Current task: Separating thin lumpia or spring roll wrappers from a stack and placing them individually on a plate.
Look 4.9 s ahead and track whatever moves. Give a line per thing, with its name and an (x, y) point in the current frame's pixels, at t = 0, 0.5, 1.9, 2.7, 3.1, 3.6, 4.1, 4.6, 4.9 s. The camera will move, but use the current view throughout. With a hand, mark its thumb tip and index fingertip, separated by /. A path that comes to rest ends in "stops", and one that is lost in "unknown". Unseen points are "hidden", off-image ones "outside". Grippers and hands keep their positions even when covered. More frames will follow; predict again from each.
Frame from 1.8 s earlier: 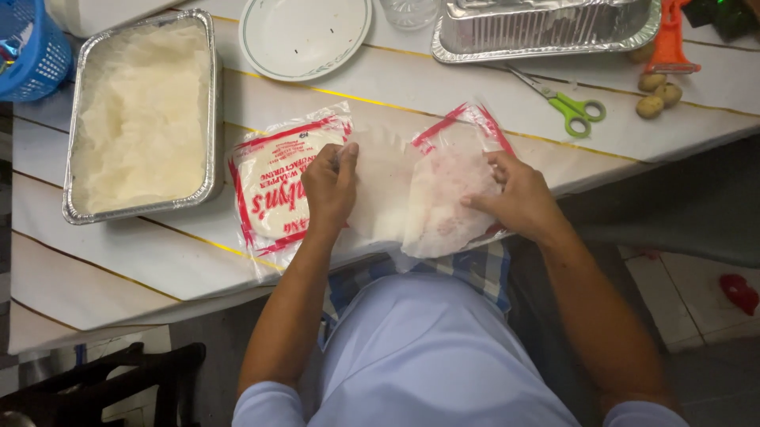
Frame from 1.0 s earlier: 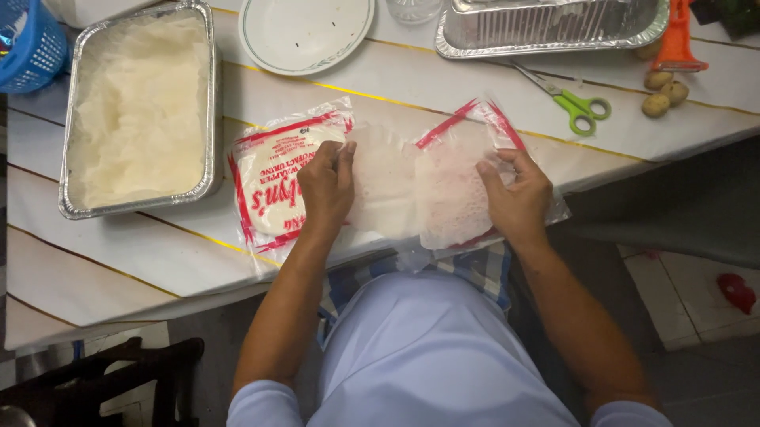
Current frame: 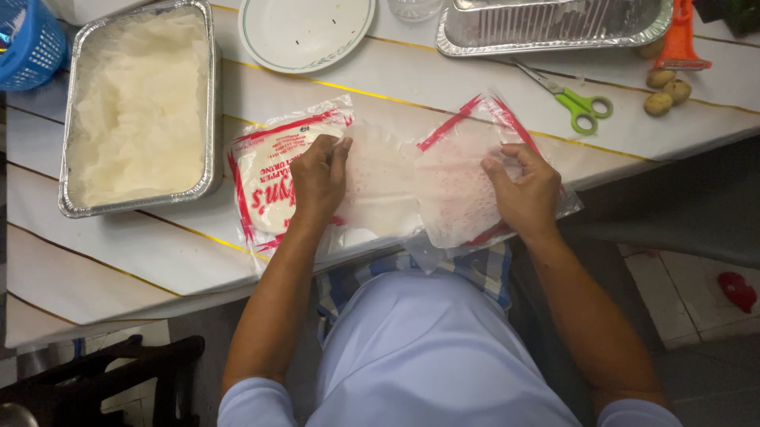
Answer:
thin round lumpia wrapper: (378, 178) (375, 177) (361, 177) (345, 197) (224, 153) (147, 145) (145, 152) (140, 156) (139, 157)
left hand: (342, 140)/(341, 150) (339, 140)/(337, 149) (312, 142)/(315, 155) (320, 165)/(316, 168) (171, 112)/(179, 133) (92, 144)/(93, 154) (87, 167)/(85, 170) (78, 180)/(71, 175) (79, 178)/(67, 175)

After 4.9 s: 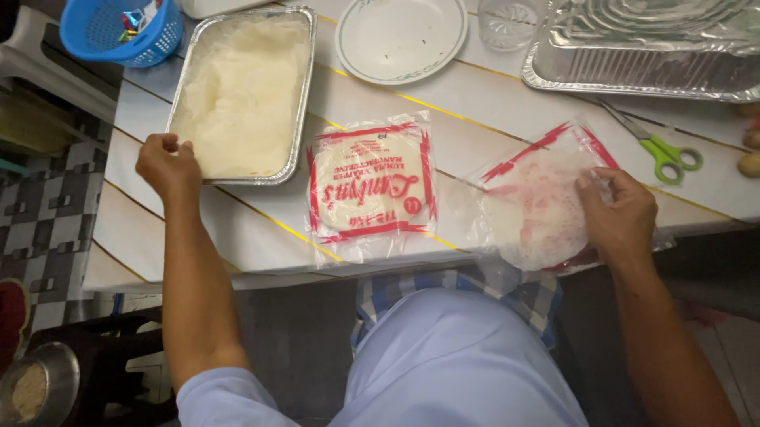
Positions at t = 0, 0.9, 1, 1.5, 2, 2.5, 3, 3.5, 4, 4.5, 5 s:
thin round lumpia wrapper: (540, 213) (548, 199) (550, 202) (542, 204) (540, 208) (552, 205) (571, 181) (576, 164) (580, 147) (593, 143) (595, 144)
full red-printed pack of lumpia wrappers: (370, 184) (378, 175) (378, 177) (376, 181) (379, 186) (327, 251) (208, 256) (234, 243) (388, 158) stops
white plate with green floral rim: (401, 33) (401, 33) (401, 33) (401, 33) (401, 33) (401, 33) (401, 33) (401, 33) (401, 33) (401, 33) (446, 34)
left hand: (184, 146)/(176, 141) (370, 211)/(351, 191) (361, 216)/(336, 197) (317, 198)/(314, 207) (338, 205)/(321, 202) (279, 269)/(276, 265) (167, 275)/(155, 289) (191, 259)/(160, 264) (378, 144)/(375, 133) (437, 78)/(443, 71) (452, 82)/(457, 70)
right hand: (581, 180)/(588, 174) (585, 166)/(592, 155) (587, 169)/(596, 159) (577, 175)/(585, 167) (575, 178)/(581, 167) (585, 174)/(594, 166) (602, 155)/(611, 148) (594, 135)/(596, 129) (600, 118)/(602, 117) stops

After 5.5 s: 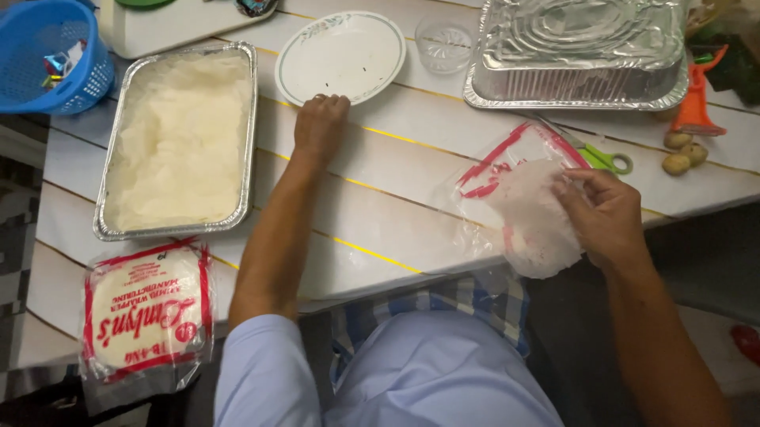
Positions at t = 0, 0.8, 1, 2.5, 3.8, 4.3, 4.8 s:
thin round lumpia wrapper: (538, 219) (490, 197) (456, 212) (396, 180) (396, 190) stops
white plate with green floral rim: (340, 61) (390, 188) stops
left hand: (333, 115)/(336, 116) (398, 255)/(397, 261) (401, 229)/(370, 170) (389, 190)/(390, 190) (360, 192)/(359, 177) (365, 206)/(357, 189) (362, 229)/(367, 214)
right hand: (556, 186)/(560, 173) (476, 155)/(471, 147) (446, 174)/(437, 166) (441, 153)/(421, 146) (435, 178)/(431, 159) stops

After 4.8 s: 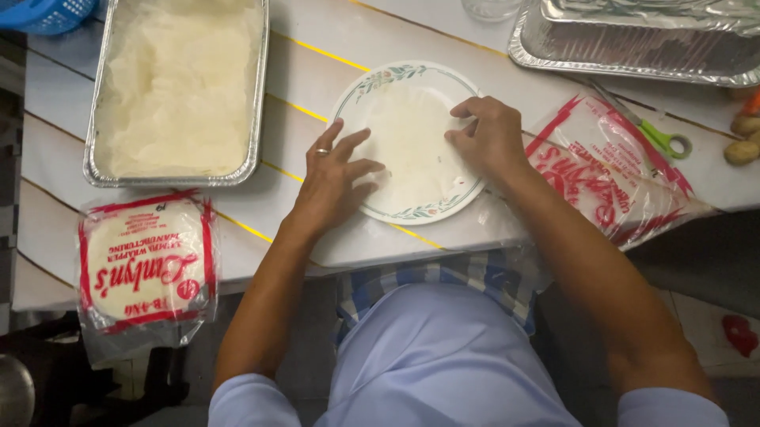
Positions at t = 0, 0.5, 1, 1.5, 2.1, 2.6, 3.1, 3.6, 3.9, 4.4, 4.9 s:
thin round lumpia wrapper: (410, 144) (409, 143) (408, 142) (407, 142) (405, 143) (409, 141) (412, 138) (414, 126) (413, 125) (413, 123) (411, 139)
left hand: (371, 185)/(378, 169) (367, 172)/(376, 171) (366, 174)/(376, 169) (374, 183)/(376, 174) (367, 179)/(365, 162) (360, 172)/(362, 164) (369, 177)/(372, 167) (382, 168)/(384, 165) (375, 166)/(377, 165) (383, 170)/(384, 165) (370, 174)/(377, 173)
right hand: (456, 134)/(457, 116) (454, 134)/(455, 117) (453, 135)/(456, 117) (448, 135)/(445, 132) (450, 135)/(447, 132) (414, 200)/(415, 171) (411, 177)/(409, 170) (397, 201)/(402, 168) (408, 171)/(407, 169) (413, 169)/(411, 163) (443, 167)/(437, 151)

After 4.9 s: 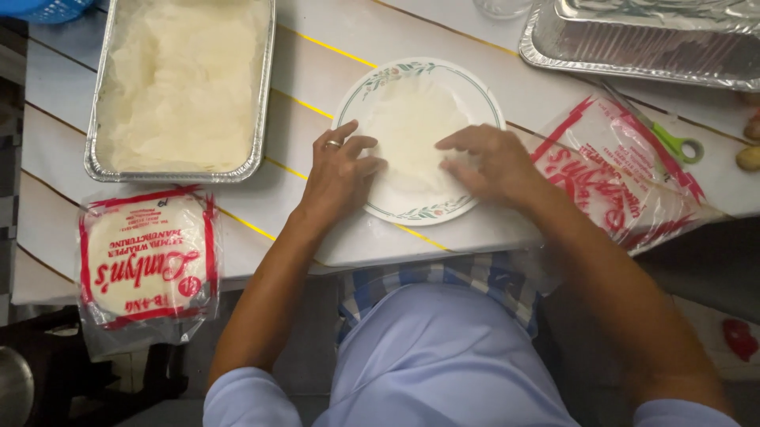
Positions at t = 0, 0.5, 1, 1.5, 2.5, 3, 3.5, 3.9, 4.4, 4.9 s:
left hand: (373, 171)/(380, 170) (367, 172)/(379, 167) (367, 171)/(380, 164) (372, 163)/(374, 151) (384, 176)/(380, 157) (386, 177)/(381, 157) stops
right hand: (447, 165)/(441, 149) (459, 157)/(452, 146) (457, 161)/(450, 155) (442, 174)/(443, 151) (458, 162)/(458, 157) (463, 154)/(457, 144) (461, 144)/(461, 112) (471, 146)/(469, 117) (467, 150)/(469, 119) (464, 143)/(466, 115)

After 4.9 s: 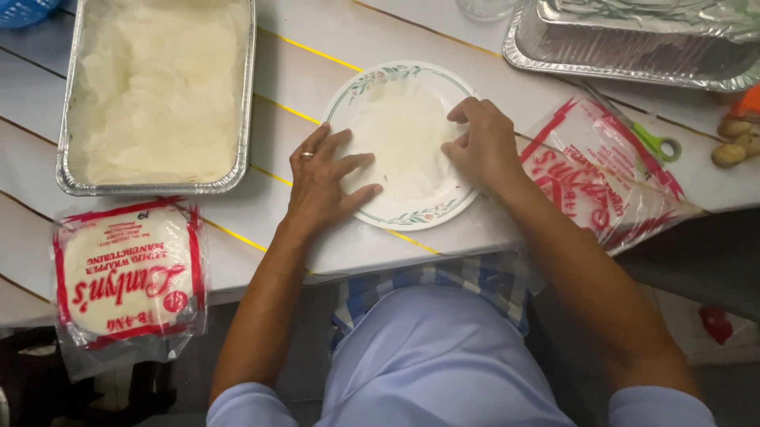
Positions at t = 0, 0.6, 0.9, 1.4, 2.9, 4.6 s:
empty red-printed clear plastic bag: (595, 174) (595, 174) (595, 174) (595, 174) (601, 198) hidden
left hand: (377, 186)/(370, 161) (376, 189)/(369, 162) (377, 191)/(370, 165) (371, 197)/(367, 165) (323, 181)/(304, 152) (312, 195)/(291, 177)
right hand: (452, 145)/(453, 118) (434, 142)/(455, 110) (448, 154)/(458, 121) (476, 163)/(481, 133) (626, 247)/(645, 230) unknown

